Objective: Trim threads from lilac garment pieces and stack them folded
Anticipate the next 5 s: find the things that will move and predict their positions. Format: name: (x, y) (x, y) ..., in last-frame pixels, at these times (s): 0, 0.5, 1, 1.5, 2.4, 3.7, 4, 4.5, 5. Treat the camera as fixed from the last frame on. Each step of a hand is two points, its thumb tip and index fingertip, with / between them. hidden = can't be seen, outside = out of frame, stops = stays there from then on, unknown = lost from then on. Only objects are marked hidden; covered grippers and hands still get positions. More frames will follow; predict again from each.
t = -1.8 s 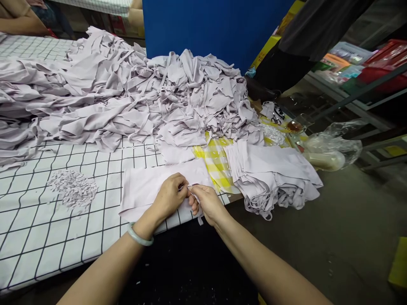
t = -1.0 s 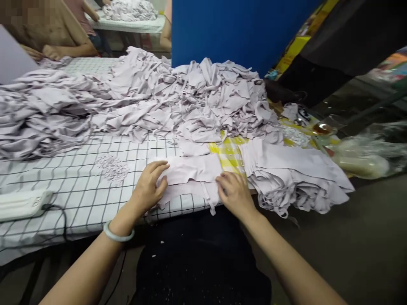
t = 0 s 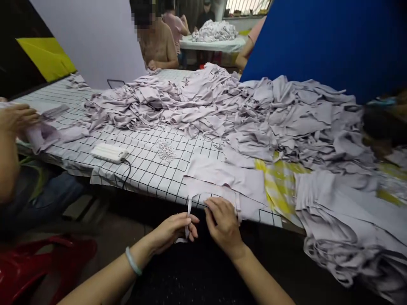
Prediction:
lilac garment piece with straps: (226, 185) (222, 179) (216, 174) (217, 171) (221, 177) (220, 173) (219, 173) (215, 175) hidden
left hand: (192, 217)/(199, 222) (188, 199)/(193, 196) (198, 196)/(196, 206) (198, 179)/(202, 180) (206, 181)/(211, 183) (208, 176)/(209, 180) (201, 174)/(205, 174) (193, 154)/(190, 156) unknown
right hand: (207, 205)/(201, 196) (193, 198)/(186, 196) (216, 160)/(213, 164) (208, 169)/(201, 177) (216, 184)/(214, 192) (210, 177)/(210, 180) (212, 182)/(210, 188) (248, 164)/(259, 172) unknown

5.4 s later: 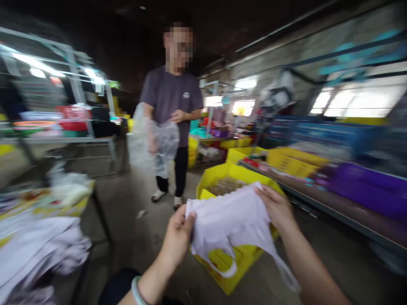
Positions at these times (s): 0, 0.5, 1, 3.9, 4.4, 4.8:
lilac garment piece with straps: (229, 220) (87, 272) outside hidden hidden hidden
stack of folded lilac garments: (38, 254) (38, 254) (38, 254) (1, 260) (24, 291) (58, 263)
left hand: (199, 210)/(201, 207) outside outside outside (54, 248)/(27, 283) outside
right hand: (252, 189)/(256, 187) (121, 206)/(124, 202) (27, 229)/(42, 225) unknown

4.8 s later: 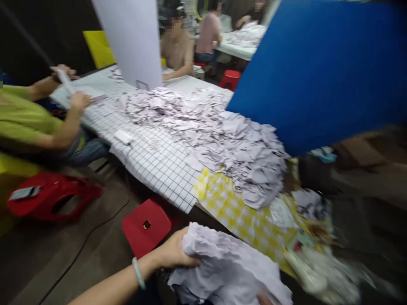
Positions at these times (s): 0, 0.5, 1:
stack of folded lilac garments: (229, 267) (174, 255) (185, 197)
left hand: (201, 267)/(205, 233) (156, 237)/(170, 218) (178, 181)/(180, 177)

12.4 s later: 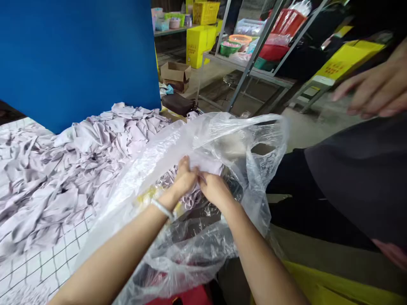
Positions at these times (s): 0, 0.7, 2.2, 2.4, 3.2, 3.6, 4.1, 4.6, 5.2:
stack of folded lilac garments: (194, 176) (155, 207) outside (177, 261) (219, 245) (258, 297) (258, 297) hidden hidden
large clear plastic bag: (191, 203) (191, 203) (225, 212) (269, 165) hidden (237, 293) (237, 293) (237, 293) hidden
heap of loose lilac garment pieces: (70, 165) (70, 165) (70, 165) (70, 165) (70, 165) (70, 165) (70, 165) (70, 165) (99, 169)
left hand: (199, 165)/(193, 157) outside/(112, 298) unknown
right hand: (201, 178)/(199, 176) (189, 249)/(180, 270) outside (158, 251)/(149, 237) (219, 238)/(212, 224) (160, 259)/(152, 253) (170, 258)/(170, 261) (151, 283)/(154, 286) (125, 198)/(113, 179)

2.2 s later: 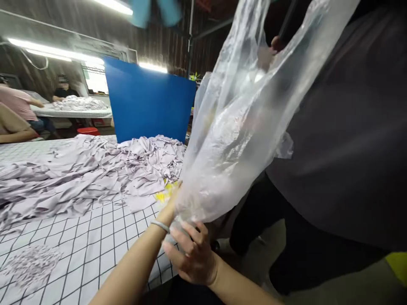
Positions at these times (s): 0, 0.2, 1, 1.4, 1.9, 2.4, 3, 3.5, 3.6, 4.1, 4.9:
stack of folded lilac garments: (200, 195) (208, 192) (236, 183) (266, 211) (266, 211) hidden hidden hidden hidden hidden hidden
large clear plastic bag: (238, 127) (252, 121) (301, 133) (254, 230) (254, 230) (254, 230) hidden hidden hidden hidden hidden
heap of loose lilac garment pieces: (108, 168) (108, 168) (108, 168) (108, 168) (108, 168) (108, 168) (135, 167) (130, 163) (129, 163) (117, 165) (117, 165)
lilac garment piece with straps: hidden hidden hidden hidden hidden hidden hidden hidden hidden (117, 137) (132, 220)
right hand: (174, 239)/(166, 230) (186, 208)/(182, 193) (235, 218)/(229, 201) (179, 235)/(172, 230) (179, 266)/(178, 272) (164, 264)/(167, 268) (148, 193)/(145, 175) (116, 176)/(111, 166) (114, 174)/(111, 165) (118, 126)/(118, 130) (154, 219)/(150, 212)

